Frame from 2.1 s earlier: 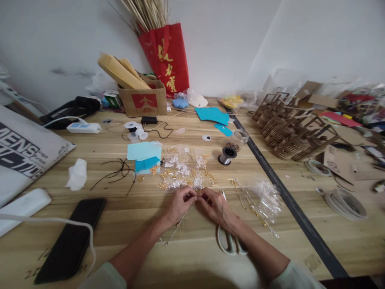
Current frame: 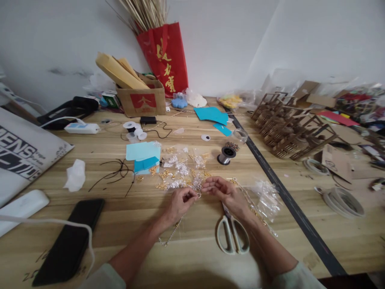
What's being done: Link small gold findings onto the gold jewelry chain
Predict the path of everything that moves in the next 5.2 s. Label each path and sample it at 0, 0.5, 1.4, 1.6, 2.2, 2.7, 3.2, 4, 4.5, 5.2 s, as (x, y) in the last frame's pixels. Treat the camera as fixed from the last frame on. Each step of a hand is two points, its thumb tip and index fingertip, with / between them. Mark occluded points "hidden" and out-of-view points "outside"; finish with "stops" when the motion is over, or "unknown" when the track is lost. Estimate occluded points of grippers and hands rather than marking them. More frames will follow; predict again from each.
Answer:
right hand: (210, 188)/(207, 183) (203, 195)/(201, 194) (204, 195)/(202, 197) (202, 196)/(199, 198) (202, 197)/(199, 198) (208, 191)/(204, 193) (207, 193)/(206, 196) (201, 199)/(200, 202) stops

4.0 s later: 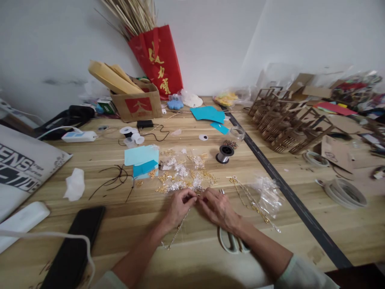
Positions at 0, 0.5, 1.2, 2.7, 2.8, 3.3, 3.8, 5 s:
left hand: (197, 198)/(197, 201) (197, 199)/(198, 201) (197, 199)/(198, 200) (196, 198)/(196, 203) (196, 198)/(195, 204) (195, 198)/(194, 204) (195, 198)/(195, 204) (184, 191)/(185, 194)

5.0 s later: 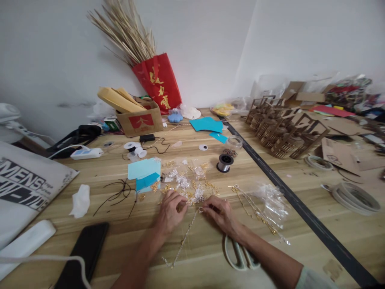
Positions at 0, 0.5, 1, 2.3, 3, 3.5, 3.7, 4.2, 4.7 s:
left hand: (186, 203)/(187, 206) (184, 206)/(185, 212) (185, 206)/(186, 212) (189, 206)/(188, 207) (197, 210)/(195, 207) (198, 211)/(196, 209) stops

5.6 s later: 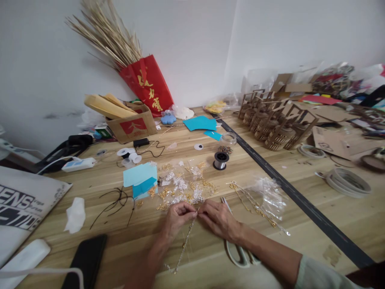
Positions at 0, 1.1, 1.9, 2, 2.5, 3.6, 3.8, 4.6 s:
left hand: (198, 215)/(194, 213) (198, 213)/(196, 216) (199, 215)/(197, 217) (199, 215)/(197, 217) (199, 215)/(197, 217) (197, 213)/(197, 217) (195, 210)/(195, 214) (185, 204)/(187, 207)

